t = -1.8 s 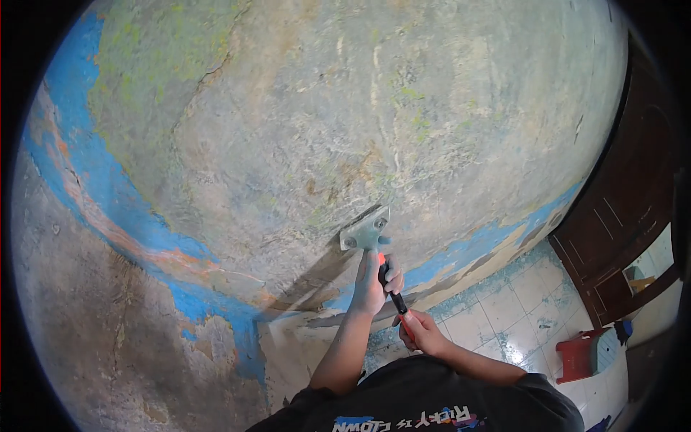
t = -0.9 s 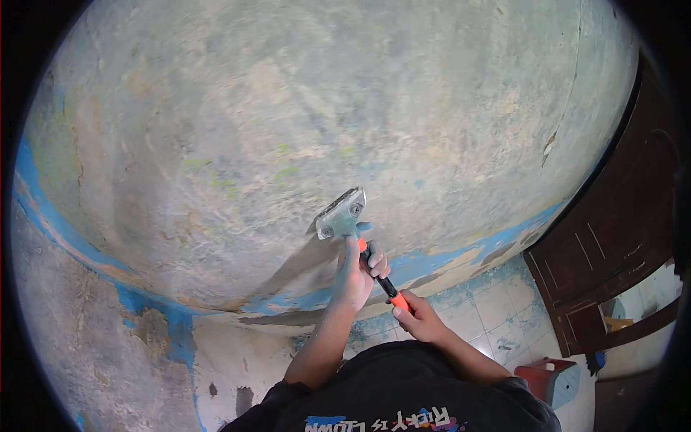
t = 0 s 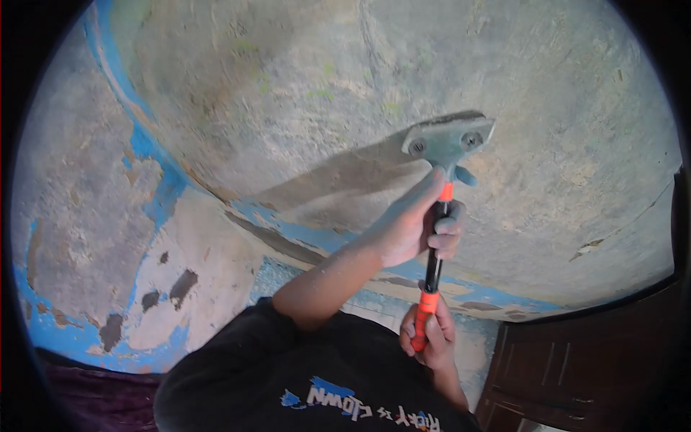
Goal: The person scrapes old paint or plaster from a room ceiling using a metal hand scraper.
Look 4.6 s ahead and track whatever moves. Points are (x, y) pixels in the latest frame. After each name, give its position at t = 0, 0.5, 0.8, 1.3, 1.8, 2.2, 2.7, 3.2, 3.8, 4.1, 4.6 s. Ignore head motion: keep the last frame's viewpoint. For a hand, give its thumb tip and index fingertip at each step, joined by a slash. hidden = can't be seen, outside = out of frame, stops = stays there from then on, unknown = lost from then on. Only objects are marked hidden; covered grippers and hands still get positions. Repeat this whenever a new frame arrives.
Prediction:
metal scraper with orange and black handle: (443, 205) (394, 191) (375, 204) (326, 195) (295, 160) (290, 186) (278, 157) (278, 140) (294, 183) (296, 194) (294, 185)
left hand: (433, 166)/(435, 228) (378, 162)/(401, 189) (361, 173)/(383, 187) (304, 161)/(340, 176) (265, 123)/(292, 150) (267, 150)/(300, 162) (248, 119)/(283, 127) (242, 102)/(280, 112) (262, 144)/(301, 158) (272, 161)/(307, 171) (269, 150)/(304, 162)
right hand: (435, 317)/(418, 287) (398, 290)/(381, 268) (376, 284)/(361, 270) (327, 273)/(315, 259) (289, 260)/(283, 242) (286, 260)/(278, 247) (260, 253)/(261, 234) (261, 235)/(257, 220) (283, 251)/(267, 248) (281, 261)/(272, 256) (278, 257)/(272, 251)

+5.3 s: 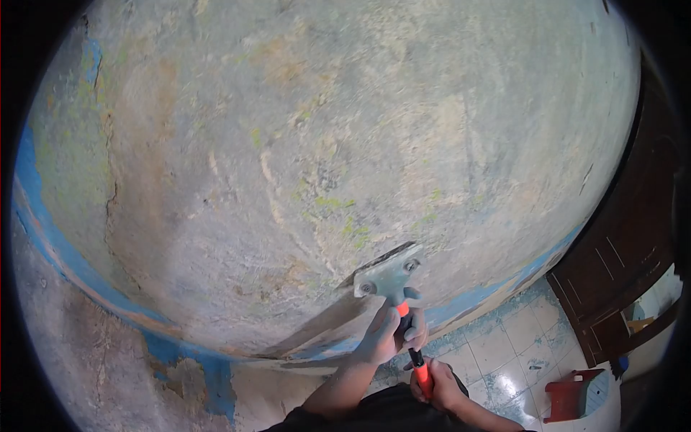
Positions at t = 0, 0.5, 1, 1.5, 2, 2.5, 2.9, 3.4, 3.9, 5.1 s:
metal scraper with orange and black handle: (405, 316) (432, 287) (473, 281) (503, 273) (485, 286) (442, 304) (384, 329) (361, 326) (324, 334) (322, 327)
left hand: (391, 310)/(420, 295) (418, 277)/(452, 259) (463, 275)/(488, 273) (498, 260)/(519, 277) (479, 277)/(502, 295) (433, 297)/(455, 288) (350, 321)/(388, 347) (323, 323)/(366, 316) (283, 324)/(326, 324) (268, 315)/(327, 319)
right hand: (433, 360)/(408, 367) (464, 349)/(425, 361) (513, 305)/(497, 318) (525, 308)/(514, 324) (509, 311)/(500, 332) (464, 325)/(452, 349) (433, 377)/(418, 370) (411, 390)/(398, 368) (377, 404)/(369, 374) (373, 380)/(356, 388)

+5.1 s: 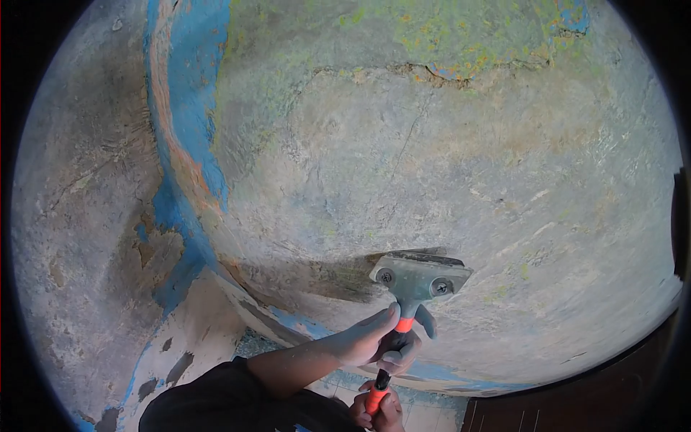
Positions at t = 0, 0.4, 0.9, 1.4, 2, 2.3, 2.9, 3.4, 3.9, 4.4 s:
metal scraper with orange and black handle: (401, 334) (400, 333) (401, 339) (469, 358) (531, 359) (550, 359) (527, 362) (507, 354) (487, 347) (479, 350)
left hand: (389, 300)/(432, 335) (390, 301)/(432, 334) (391, 309)/(432, 337) (482, 336)/(493, 360) (554, 345)/(530, 380) (557, 341)/(565, 350) (536, 341)/(532, 368) (523, 341)/(519, 364) (517, 339)/(517, 332) (512, 338)/(515, 331)
right hand: (392, 397)/(360, 393) (386, 401)/(354, 386) (393, 405)/(365, 402) (425, 419)/(405, 413) (497, 413)/(485, 412) (523, 421)/(516, 402) (514, 407)/(495, 405) (487, 411)/(461, 405) (453, 412)/(424, 394) (438, 414)/(408, 397)

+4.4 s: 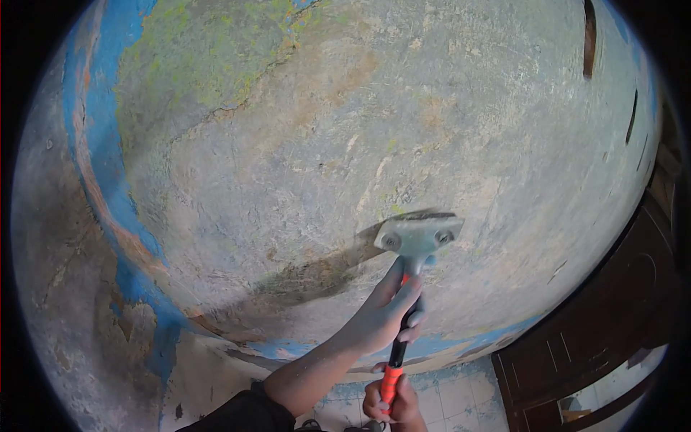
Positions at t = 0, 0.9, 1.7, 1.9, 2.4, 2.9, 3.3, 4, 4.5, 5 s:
metal scraper with orange and black handle: (407, 300) (406, 307) (397, 317) (416, 304) (425, 308) (422, 312) (414, 318) (383, 328) (361, 336) (364, 326)
left hand: (420, 275)/(430, 269) (421, 279)/(432, 264) (407, 300)/(417, 289) (426, 285)/(432, 271) (429, 293)/(430, 276) (423, 301)/(425, 284) (418, 308)/(418, 290) (385, 313)/(394, 313) (366, 319)/(373, 319) (368, 309)/(377, 307)
right hand: (409, 376)/(372, 369) (405, 379)/(366, 369) (406, 381)/(370, 378) (426, 368)/(393, 365) (441, 362)/(410, 370) (443, 358)/(416, 364) (436, 364)/(409, 370) (397, 374)/(370, 377) (372, 385)/(341, 383) (370, 384)/(336, 379)

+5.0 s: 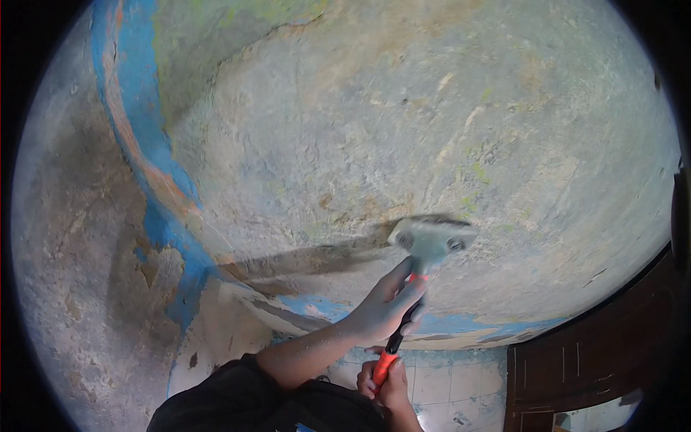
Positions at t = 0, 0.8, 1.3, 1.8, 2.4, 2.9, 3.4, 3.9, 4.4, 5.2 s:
metal scraper with orange and black handle: (412, 296) (414, 304) (424, 304) (432, 299) (425, 298) (370, 303) (214, 253) (170, 216) (166, 223) (155, 213)
left hand: (425, 278)/(432, 277) (421, 289)/(432, 283) (433, 285)/(439, 280) (436, 280)/(442, 283) (434, 281)/(438, 290) (361, 279)/(376, 280) (178, 204)/(205, 266) (148, 167)/(171, 177) (148, 179)/(170, 182) (142, 170)/(167, 171)
right hand: (404, 360)/(368, 349) (416, 363)/(386, 361) (436, 353)/(412, 359) (441, 352)/(427, 356) (437, 352)/(425, 354) (398, 364)/(373, 355) (260, 340)/(235, 324) (196, 306)/(185, 291) (187, 315)/(177, 309) (170, 308)/(160, 301)

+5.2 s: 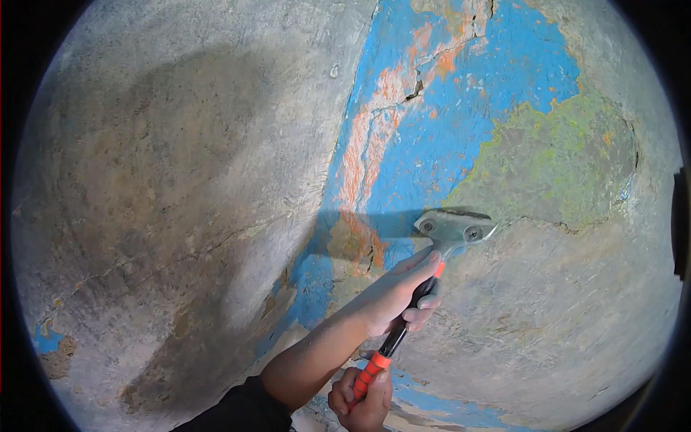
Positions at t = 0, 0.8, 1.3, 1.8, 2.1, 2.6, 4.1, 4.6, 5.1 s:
metal scraper with orange and black handle: (421, 294) (443, 276) (465, 267) (424, 271) (411, 268) (398, 254) (404, 396) (482, 407) (510, 406)
left hand: (434, 253)/(447, 264) (467, 222)/(464, 247) (498, 200)/(495, 232) (446, 206)/(444, 231) (433, 204)/(435, 225) (420, 182)/(416, 211) (398, 369)/(407, 385) (490, 386)/(490, 404) (524, 390)/(528, 382)
right hand: (386, 374)/(358, 363) (403, 360)/(380, 337) (422, 350)/(395, 328) (395, 352)/(372, 333) (385, 350)/(360, 330) (377, 336)/(353, 321) outside outside outside

